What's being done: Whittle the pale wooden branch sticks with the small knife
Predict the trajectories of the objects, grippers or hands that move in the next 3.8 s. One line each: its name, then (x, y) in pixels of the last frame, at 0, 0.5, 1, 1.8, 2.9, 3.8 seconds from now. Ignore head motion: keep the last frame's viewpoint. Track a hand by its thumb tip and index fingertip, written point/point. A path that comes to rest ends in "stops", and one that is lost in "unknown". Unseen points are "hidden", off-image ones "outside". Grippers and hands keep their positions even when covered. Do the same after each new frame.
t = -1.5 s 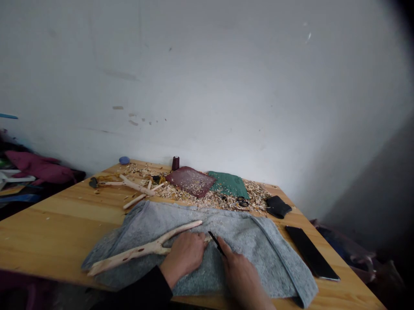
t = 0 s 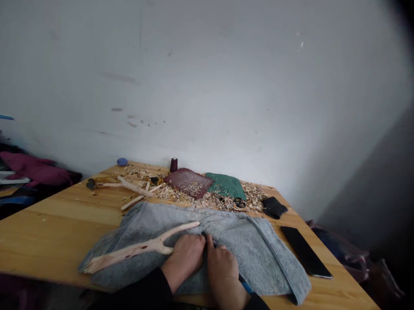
pale forked wooden branch: (154, 245) (148, 262) (146, 261) (169, 253) (171, 233) (172, 249)
small knife with blue and black handle: (217, 252) (216, 241) (218, 241) (216, 241) (221, 237) (219, 236)
left hand: (198, 246)/(201, 246) (198, 245)/(197, 249) (195, 241)/(194, 252) (167, 267)/(167, 248) (185, 234)/(182, 235) (185, 256)/(191, 232)
right hand: (220, 251)/(210, 236) (229, 254)/(216, 233) (226, 250)/(217, 233) (228, 254)/(216, 234) (225, 245)/(221, 230) (231, 246)/(219, 231)

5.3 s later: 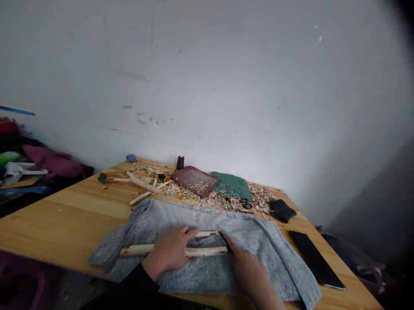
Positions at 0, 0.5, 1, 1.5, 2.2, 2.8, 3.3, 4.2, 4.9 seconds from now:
pale forked wooden branch: (176, 251) (177, 251) (178, 248) (179, 250) (181, 252) (180, 254) (180, 253) (186, 250) (194, 250)
small knife with blue and black handle: (227, 244) (225, 243) (229, 244) (233, 226) (225, 232) (224, 230) (228, 235) (230, 239) (227, 235)
right hand: (241, 256)/(227, 238) (239, 249)/(223, 233) (243, 260)/(231, 240) (238, 234)/(231, 216) (237, 242)/(224, 226) (236, 240)/(221, 226) (241, 246)/(225, 232) (239, 250)/(222, 233) (235, 249)/(222, 229)

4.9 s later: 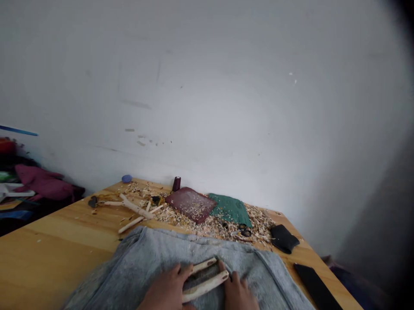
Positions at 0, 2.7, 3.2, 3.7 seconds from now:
pale forked wooden branch: (188, 291) hidden hidden (209, 224)
small knife with blue and black handle: (226, 270) (212, 225) (228, 221) (215, 225)
right hand: (236, 289)/(221, 262) (213, 225)/(209, 221) (231, 224)/(223, 218) (217, 225)/(211, 219)

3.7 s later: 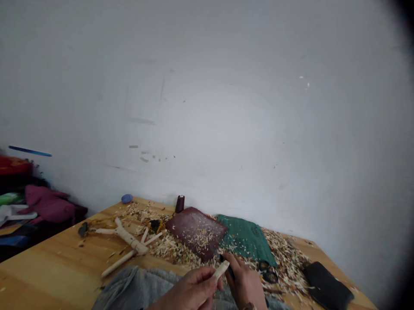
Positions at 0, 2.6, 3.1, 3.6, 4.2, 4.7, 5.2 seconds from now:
pale forked wooden branch: (219, 274) hidden outside outside outside outside outside
small knife with blue and black handle: (228, 266) hidden hidden outside outside outside outside

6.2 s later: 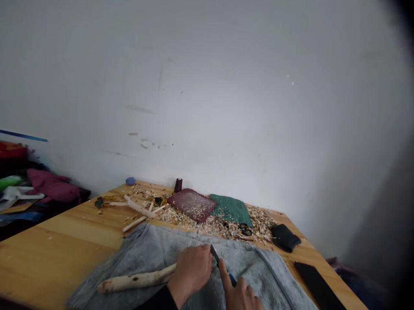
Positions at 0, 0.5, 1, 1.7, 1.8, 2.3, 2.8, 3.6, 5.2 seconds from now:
small knife with blue and black handle: (221, 263) (219, 257) (221, 264) (224, 266) (224, 266) (226, 265) (230, 259) (224, 263) (216, 249)
left hand: (209, 253)/(207, 258) (209, 249)/(207, 255) (210, 251)/(207, 257) (210, 252)/(207, 257) (211, 251)/(207, 257) (210, 252)/(208, 258) (214, 261)/(211, 269) (211, 255)/(208, 259) (208, 247)/(207, 252)
right hand: (242, 288)/(220, 261) (232, 278)/(217, 251) (241, 297)/(222, 261) (242, 299)/(224, 261) (242, 298)/(224, 261) (246, 298)/(224, 263) (245, 285)/(228, 255) (241, 290)/(222, 259) (229, 267)/(214, 247)

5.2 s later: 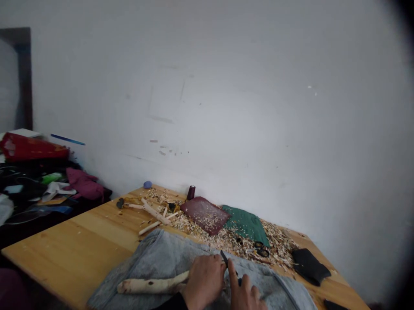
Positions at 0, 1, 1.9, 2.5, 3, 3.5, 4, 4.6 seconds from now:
small knife with blue and black handle: (230, 266) (247, 283) (244, 296) (244, 296) (240, 291) (245, 293) (244, 291) (242, 289)
left hand: (223, 263)/(220, 269) (225, 267)/(220, 272) (228, 281)/(223, 287) (228, 282)/(222, 288) (228, 283)/(222, 288) (226, 275)/(221, 281) stops
right hand: (245, 291)/(228, 264) (259, 308)/(245, 274) outside/(240, 285) outside/(242, 286) outside/(240, 282) outside/(243, 282) outside/(243, 282) outside/(242, 282)

